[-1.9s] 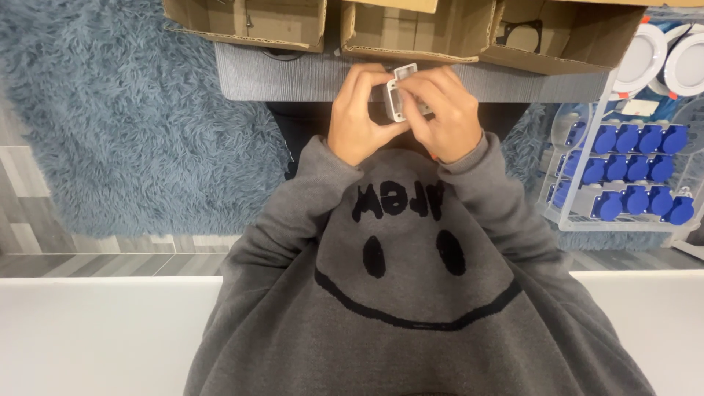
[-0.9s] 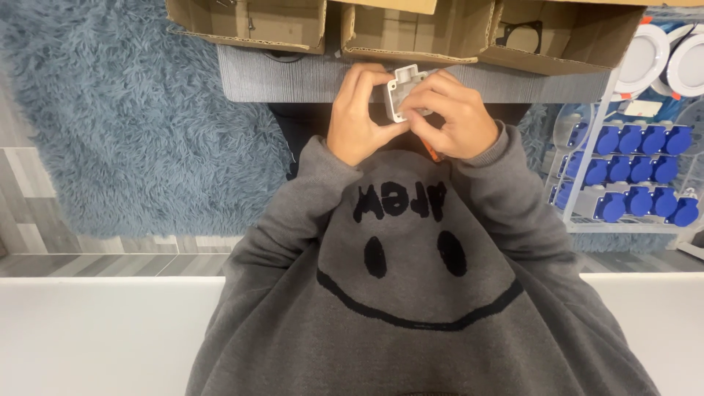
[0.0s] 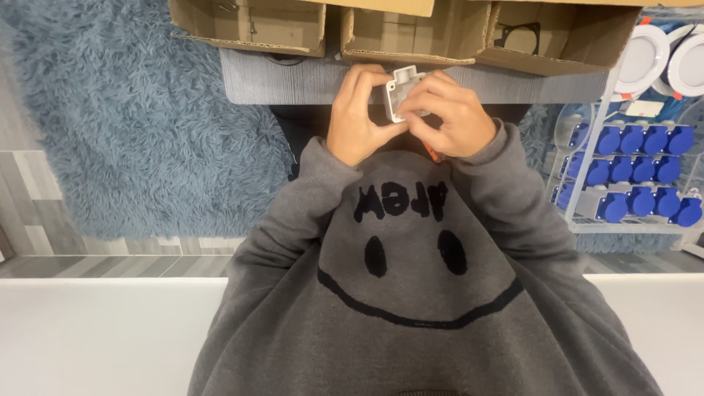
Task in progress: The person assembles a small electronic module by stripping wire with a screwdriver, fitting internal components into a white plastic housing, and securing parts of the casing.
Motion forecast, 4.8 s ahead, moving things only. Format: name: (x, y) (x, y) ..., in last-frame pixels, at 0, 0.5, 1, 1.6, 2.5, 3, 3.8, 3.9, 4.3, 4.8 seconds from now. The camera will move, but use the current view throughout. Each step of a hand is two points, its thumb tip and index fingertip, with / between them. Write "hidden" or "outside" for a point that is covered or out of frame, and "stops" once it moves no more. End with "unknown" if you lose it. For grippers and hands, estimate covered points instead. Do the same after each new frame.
white plastic housing: (404, 95) (410, 118) (405, 123) (403, 117) (396, 105) stops
small white plastic peg: hidden (452, 104) (448, 103) (436, 102) hidden hidden hidden hidden hidden hidden
left hand: (409, 119)/(390, 82) (407, 146)/(383, 94) (414, 146)/(401, 95) (420, 133)/(412, 80) (405, 124)/(404, 71) (406, 124)/(404, 71) (403, 123)/(403, 72) (404, 124)/(403, 72) (403, 123)/(402, 71) (417, 121)/(402, 66)
right hand: (407, 115)/(403, 114) (459, 104)/(461, 98) (455, 103)/(451, 86) (442, 107)/(442, 93) (402, 119)/(395, 113) (405, 119)/(398, 113) (403, 120)/(397, 115) (404, 121)/(397, 116) (400, 120)/(393, 114) (399, 116)/(395, 115)

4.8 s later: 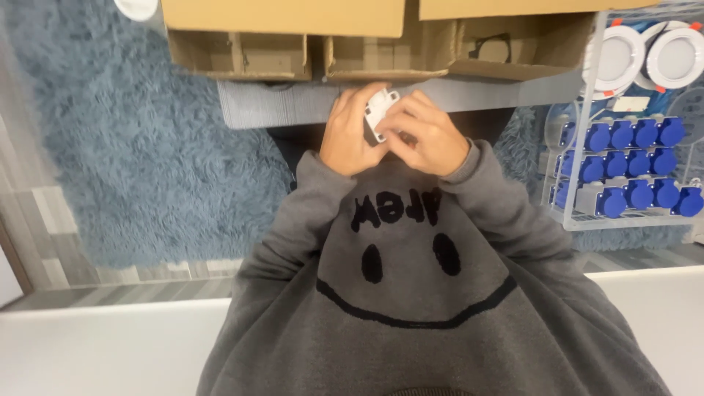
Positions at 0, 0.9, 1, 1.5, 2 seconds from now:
white plastic housing: (381, 116) (411, 142) (411, 141) (411, 143) outside
left hand: (404, 132)/(384, 84) (400, 156)/(397, 123) (400, 155)/(397, 122) (405, 166)/(403, 105) (396, 126)/(387, 76)
right hand: (385, 129)/(381, 128) (435, 139)/(419, 100) (424, 157)/(422, 98) (419, 179)/(418, 91) outside

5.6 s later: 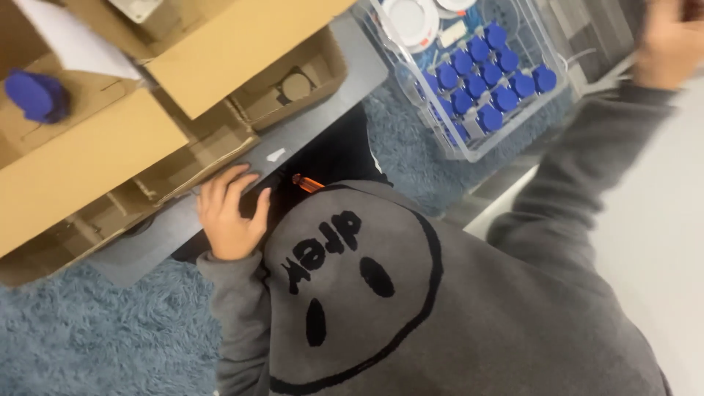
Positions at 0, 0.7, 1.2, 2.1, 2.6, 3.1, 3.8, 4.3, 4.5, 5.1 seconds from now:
white socket with blue cap: (484, 120) (489, 122) (485, 128) (275, 196) (210, 221) (220, 211) stops
left hand: (266, 189)/(255, 176) (263, 197)/(253, 184) (266, 196)/(258, 186) (268, 178)/(261, 157) (220, 221)/(212, 199) (226, 204)/(218, 196) (221, 213)/(206, 205) (237, 202)/(207, 199) (219, 215)/(213, 198) (225, 202)/(213, 201)
right hand: outside (471, 127)/(488, 103) (475, 134)/(487, 112) (300, 204)/(286, 169) (235, 221)/(216, 196) (240, 211)/(224, 185) stops

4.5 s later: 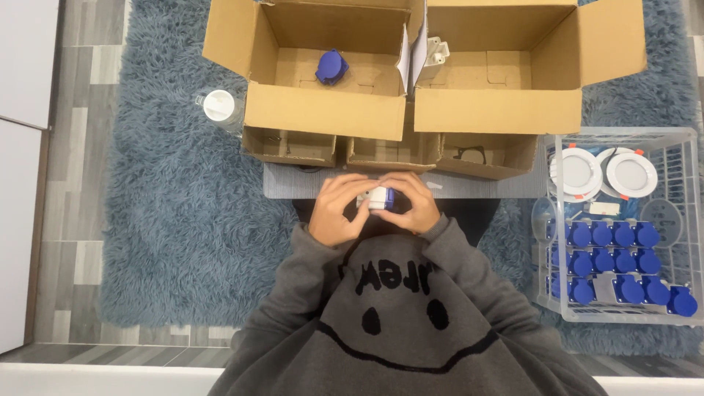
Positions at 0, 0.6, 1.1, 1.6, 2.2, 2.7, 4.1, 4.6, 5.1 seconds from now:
orange-handled screwdriver: hidden hidden hidden hidden hidden hidden (417, 214) (469, 221) (461, 210)
small whitish ring cap: hidden hidden hidden hidden (395, 167) hidden (381, 146) stops
left hand: (367, 199)/(377, 184) (376, 194)/(372, 187) (369, 198)/(380, 189) (372, 195)/(371, 189) (395, 172)/(400, 171) (385, 198)/(389, 196) (388, 204)/(380, 187) stops
right hand: (375, 208)/(382, 183) (374, 208)/(381, 183) (374, 207)/(381, 182) (374, 208)/(381, 183) (375, 207)/(387, 184) (374, 209)/(383, 182) (427, 226)/(427, 212) (516, 213)/(506, 209) (512, 211)/(506, 205)

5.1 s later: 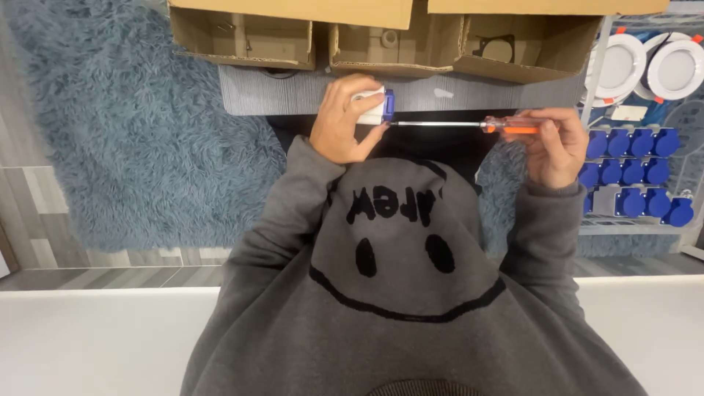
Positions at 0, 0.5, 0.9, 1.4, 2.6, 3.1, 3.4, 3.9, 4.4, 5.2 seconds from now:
right hand: (547, 124)/(540, 116) (544, 114)/(527, 110) (517, 128)/(520, 111) (519, 115)/(514, 114) (535, 101)/(509, 100) (507, 121)/(520, 107) (520, 107)/(513, 99) (535, 101)/(508, 97) (511, 118)/(514, 100) (530, 100)/(514, 96)

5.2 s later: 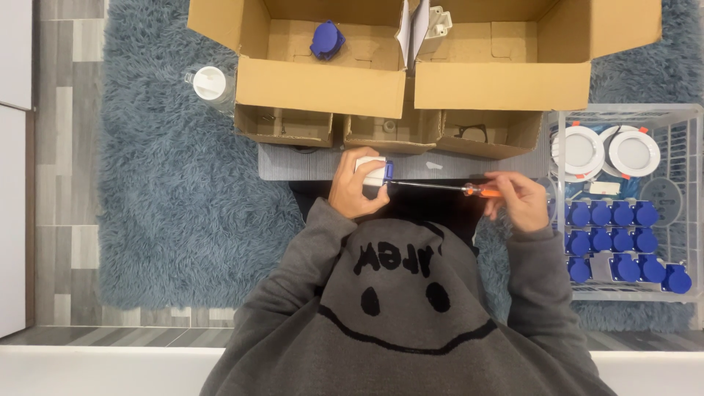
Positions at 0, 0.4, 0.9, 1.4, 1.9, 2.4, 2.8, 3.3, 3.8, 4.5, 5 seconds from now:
orange-handled screwdriver: (465, 189) (466, 185) (467, 188) (471, 188) (483, 185) (483, 180) (477, 177) (472, 193) stops
left hand: (386, 182)/(384, 161) (387, 183)/(384, 162) (386, 182)/(384, 161) (390, 179)/(392, 167) (326, 139)/(331, 139) (374, 175)/(371, 166) (387, 181)/(388, 150) (390, 186)/(394, 174) (399, 192)/(396, 171) (395, 184)/(394, 172) (397, 185)/(396, 173)
right hand: (502, 176)/(490, 173) (486, 191)/(492, 174) (492, 189)/(492, 182) (496, 194)/(499, 186) (511, 193)/(512, 184) (514, 190)/(513, 177) (521, 183)/(515, 172) (515, 193)/(510, 187) (511, 188)/(504, 182) (500, 186)/(492, 186) (515, 177)/(490, 179)

